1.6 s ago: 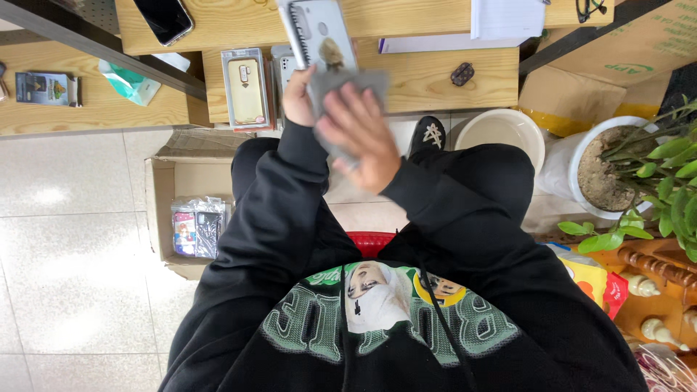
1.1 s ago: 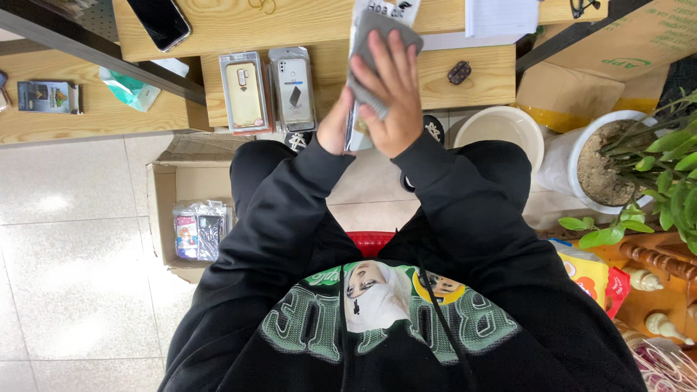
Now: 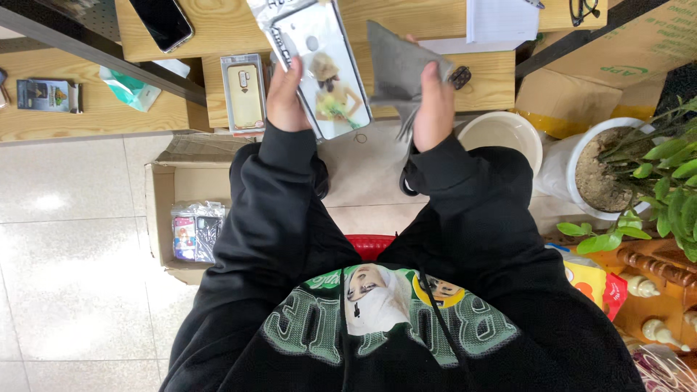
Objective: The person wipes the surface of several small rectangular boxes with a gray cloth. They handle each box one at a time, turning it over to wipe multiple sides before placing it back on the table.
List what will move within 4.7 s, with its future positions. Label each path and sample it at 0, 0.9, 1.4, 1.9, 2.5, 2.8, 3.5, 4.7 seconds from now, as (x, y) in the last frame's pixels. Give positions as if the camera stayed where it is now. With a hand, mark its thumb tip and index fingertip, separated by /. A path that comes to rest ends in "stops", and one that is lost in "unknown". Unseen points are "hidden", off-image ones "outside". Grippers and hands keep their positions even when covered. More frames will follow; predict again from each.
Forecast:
gray cloth: (401, 74) (393, 82) (388, 74) (411, 75) (429, 53) (355, 96) (371, 75) (400, 75)
packaged phone case with girl picture: (319, 60) (310, 58) (350, 74) (331, 72) (334, 80) (357, 102) (356, 120) (352, 113)
left hand: (296, 60)/(307, 36) (286, 54)/(296, 30) (343, 82)/(347, 60) (327, 75)/(327, 59) (341, 94)/(330, 58) (362, 109)/(361, 70) (360, 112)/(365, 110) (346, 115)/(346, 60)
right hand: (437, 65)/(408, 38) (420, 67)/(393, 41) (381, 97)/(379, 56) (462, 47)/(426, 42) (426, 77)/(433, 43) (339, 128)/(321, 96) (364, 100)/(351, 66) (422, 72)/(419, 68)

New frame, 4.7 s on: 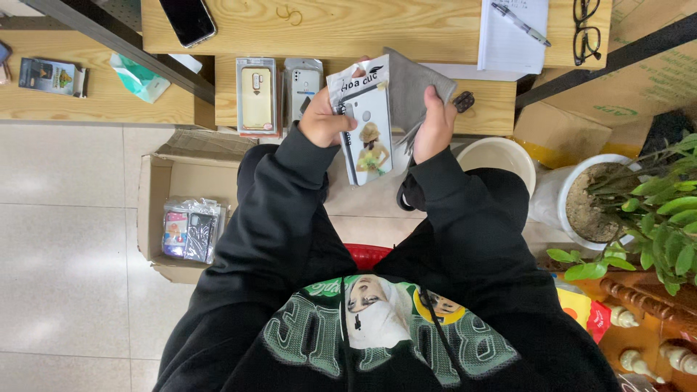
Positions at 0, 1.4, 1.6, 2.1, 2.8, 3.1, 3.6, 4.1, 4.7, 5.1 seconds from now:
gray cloth: (412, 93) (344, 129) (364, 105) (379, 100) (423, 85) (386, 86) (413, 78) (414, 103) (353, 125) (382, 92)
packaged phone case with girl picture: (364, 123) (334, 84) (360, 111) (366, 132) (370, 126) (370, 147) (374, 135) (374, 99) (335, 69) (376, 86)
left hand: (357, 125)/(363, 73) (314, 60)/(325, 51) (331, 81)/(353, 71) (364, 125)/(381, 103) (366, 131)/(375, 67) (374, 136)/(379, 77) (371, 137)/(382, 83) (368, 88)/(364, 73) (326, 58)/(357, 50) (341, 84)/(382, 76)
right hand: (433, 91)/(430, 87) (350, 173)/(319, 142) (349, 139)/(338, 110) (355, 131)/(350, 94) (437, 78)/(425, 71) (368, 127)/(356, 94) (420, 91)/(404, 97) (434, 79)/(404, 73) (344, 161)/(326, 134) (352, 140)/(354, 96)

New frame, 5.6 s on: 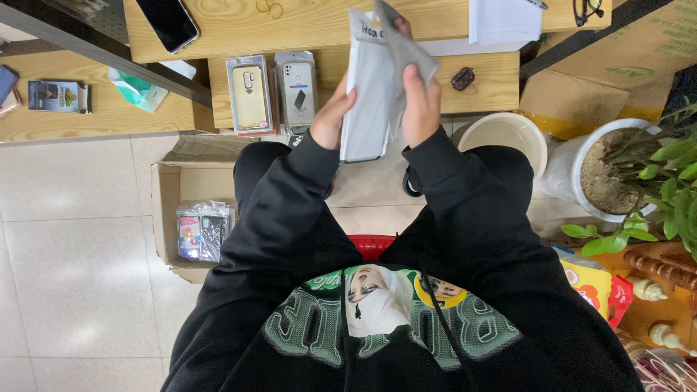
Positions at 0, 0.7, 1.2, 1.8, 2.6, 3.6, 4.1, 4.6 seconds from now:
gray cloth: (403, 57) (346, 106) (410, 66) (340, 111) (396, 53) (363, 71) (382, 73) (388, 65)
packaged phone case with girl picture: (369, 87) (311, 61) (368, 81) (326, 59) (376, 104) (347, 110) (350, 104) (357, 122)
left hand: (357, 92)/(368, 59) (281, 60)/(324, 39) (343, 80)/(358, 55) (291, 63)/(349, 62) (370, 100)/(382, 67) (354, 94)/(358, 92) (368, 105)/(374, 95) (369, 107)/(369, 78)
right hand: (410, 66)/(404, 28) (342, 128)/(340, 92) (407, 64)/(407, 32) (323, 150)/(305, 127) (380, 82)/(377, 41) (360, 109)/(346, 84) (366, 94)/(355, 71) (368, 108)/(363, 74)

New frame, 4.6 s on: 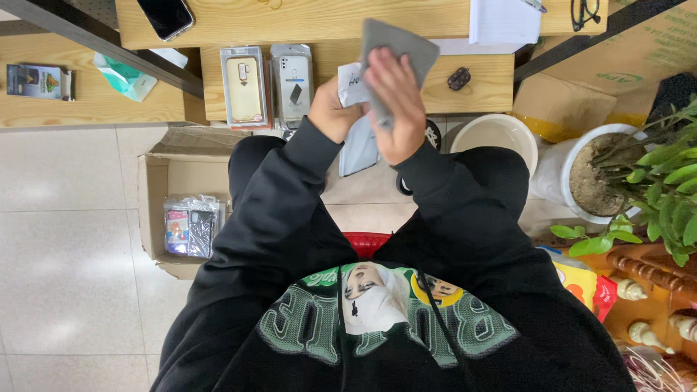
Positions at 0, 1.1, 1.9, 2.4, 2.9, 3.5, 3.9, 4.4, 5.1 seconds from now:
gray cloth: (394, 63) (380, 76) (366, 71) (395, 75) (399, 58) (394, 77) (393, 77) (367, 109) (355, 89)
packaged phone case with girl picture: (357, 120) (361, 127) (355, 147) (369, 121) (359, 104) (369, 126) (326, 78) (329, 83) (339, 87)
left hand: (370, 104)/(371, 75) (366, 121)/(371, 90) (367, 100)/(368, 64) (376, 113)/(381, 69) (355, 101)/(353, 56) (368, 121)/(378, 80) (299, 45)/(300, 30) (303, 48)/(315, 36) (313, 53)/(324, 44)
right hand: (372, 105)/(369, 70) (381, 96)/(374, 71) (352, 102)/(349, 65) (398, 66)/(392, 43) (398, 83)/(398, 43) (399, 65)/(387, 45) (414, 66)/(399, 69) (359, 117)/(355, 86) (362, 119)/(348, 94)

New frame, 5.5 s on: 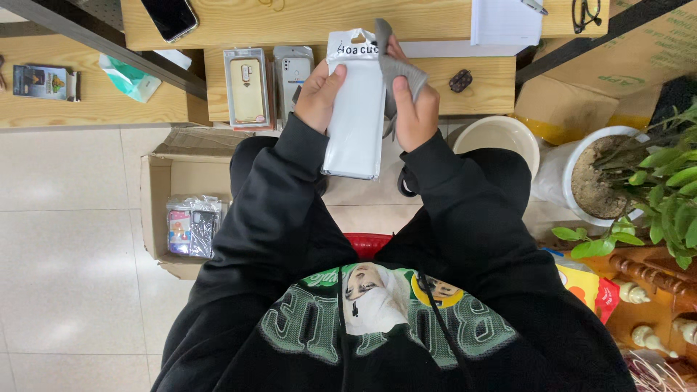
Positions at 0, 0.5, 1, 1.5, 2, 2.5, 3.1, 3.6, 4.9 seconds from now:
gray cloth: (397, 74) (365, 81) (396, 73) (399, 79) (396, 83) (372, 98) (369, 97) (393, 66) (432, 60)
packaged phone case with girl picture: (355, 107) (334, 77) (364, 102) (313, 56) (316, 37) (296, 45) (297, 46) (258, 21) (360, 3)
left hand: (340, 67)/(354, 54) (314, 52)/(321, 46) (356, 77)/(364, 66) (273, 41)/(283, 26) (335, 62)/(326, 37) (338, 67)/(327, 47) (339, 64)/(332, 53) (288, 51)/(275, 37) (362, 21)/outside
right hand: (397, 78)/(392, 50) (365, 104)/(361, 73) (399, 67)/(398, 36) (418, 57)/(406, 65) (404, 73)/(400, 56) (372, 98)/(379, 59) (374, 97)/(377, 63) (424, 55)/(416, 50) (452, 40)/(443, 50)

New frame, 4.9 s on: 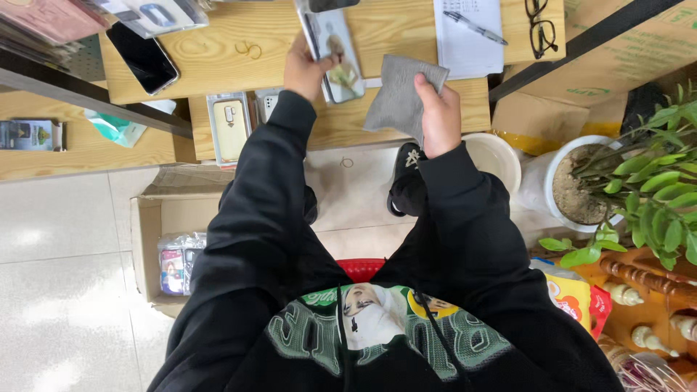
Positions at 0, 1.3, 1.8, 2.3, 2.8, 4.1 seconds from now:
gray cloth: (403, 96) (341, 76) (357, 88) (389, 79) (390, 73) (408, 72)
packaged phone case with girl picture: (331, 49) (317, 42) stops
packaged clear phone case with white insert: (260, 116) (260, 116) (260, 116) (260, 116) (273, 102) (341, 60)
left hand: (336, 60)/(326, 33) (309, 60)/(309, 59) (322, 56)/(321, 59) (304, 128)/(287, 117) (291, 140)/(273, 128) (357, 100)/(324, 59)
right hand: (420, 77)/(413, 86) (368, 65)/(355, 57) (381, 67)/(355, 63) (398, 68)/(404, 55) (398, 61)/(401, 52) (386, 62)/(387, 46)

